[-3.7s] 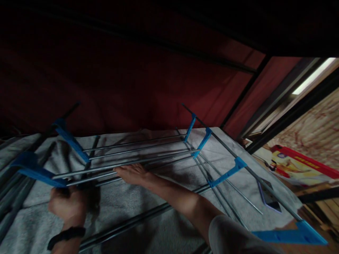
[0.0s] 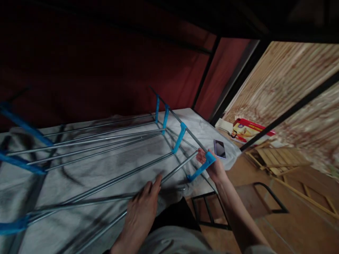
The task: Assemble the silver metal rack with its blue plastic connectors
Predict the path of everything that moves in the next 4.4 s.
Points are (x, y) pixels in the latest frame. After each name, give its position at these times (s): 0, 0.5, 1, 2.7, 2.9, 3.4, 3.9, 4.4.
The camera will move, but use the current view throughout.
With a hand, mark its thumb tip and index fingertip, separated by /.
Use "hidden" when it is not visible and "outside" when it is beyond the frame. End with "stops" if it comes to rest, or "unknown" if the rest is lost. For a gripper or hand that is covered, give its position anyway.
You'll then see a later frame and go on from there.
silver metal rack with blue connectors: (114, 159) (116, 163) (111, 166) (115, 163) (109, 164) (115, 169) stops
silver metal rod: (140, 200) (144, 211) (139, 214) (113, 229) (108, 232) (123, 221) (120, 228) (121, 234)
silver metal rod: (119, 198) (119, 200) (119, 204) (116, 199) (114, 201) (125, 202) (111, 215) (125, 192)
left hand: (152, 192)/(160, 177) (159, 199)/(168, 184) (153, 202)/(167, 183) (149, 210)/(159, 197) (148, 212)/(159, 198) (153, 209)/(159, 198) (148, 221)/(152, 215) outside/(91, 250)
right hand: (206, 150)/(201, 151) (211, 149)/(200, 151) (210, 150)/(197, 152) (188, 173)/(185, 172) (188, 176)/(185, 174) unknown

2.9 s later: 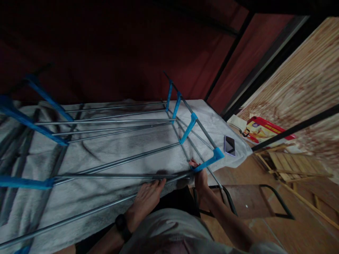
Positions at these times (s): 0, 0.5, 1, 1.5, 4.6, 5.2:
silver metal rack with blue connectors: (122, 143) (127, 149) (127, 149) (127, 149) (127, 149) (126, 146)
silver metal rod: (119, 201) (133, 194) (132, 197) (131, 204) hidden hidden
silver metal rod: (124, 176) (136, 178) (126, 185) (136, 170) (128, 201) (134, 203)
left hand: (154, 192)/(164, 182) (159, 190)/(165, 182) (154, 199)/(157, 195) (99, 234)/(105, 212) (119, 217)/(124, 203) outside

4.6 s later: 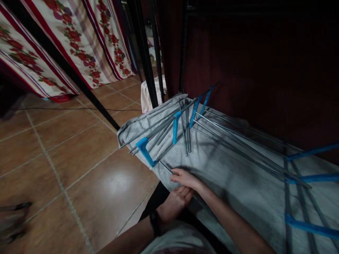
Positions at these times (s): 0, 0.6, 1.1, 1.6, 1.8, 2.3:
silver metal rod: (199, 198) (198, 203) (200, 209) (201, 211) (202, 211) (203, 213)
left hand: (188, 200)/(195, 196) (155, 162)/(153, 169) (157, 164)/(154, 171) stops
right hand: (172, 177)/(170, 178) (168, 177)/(163, 176) (168, 181)/(162, 179) (169, 182)/(164, 181) stops

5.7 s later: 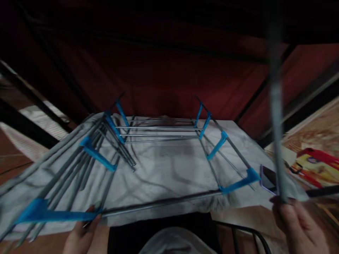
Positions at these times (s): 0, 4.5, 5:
silver metal rod: (276, 106) (169, 170) (169, 166)
right hand: (275, 206)/(268, 203) (181, 171)/(178, 169) (178, 169)/(175, 167)

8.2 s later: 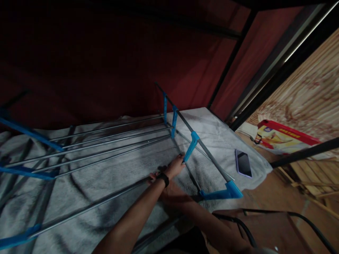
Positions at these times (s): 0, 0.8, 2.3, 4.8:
silver metal rack with blue connectors: (119, 171) (118, 173) (131, 172) hidden
silver metal rod: (122, 192) (117, 196) (138, 185) (143, 193)
left hand: (185, 164)/(187, 161) (183, 165)/(187, 161) (49, 231)/(39, 232) (161, 145)/(162, 143)

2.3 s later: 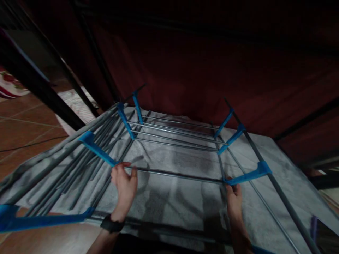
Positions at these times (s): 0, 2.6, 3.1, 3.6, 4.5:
silver metal rod: (175, 175) (178, 184) stops
silver metal rod: (175, 144) (172, 147) (173, 148) (173, 148) (179, 151)
left hand: (134, 168)/(130, 165) (211, 152)/(211, 151) (212, 150)/(213, 149) (210, 150)/(213, 151) (207, 152)/(209, 152)

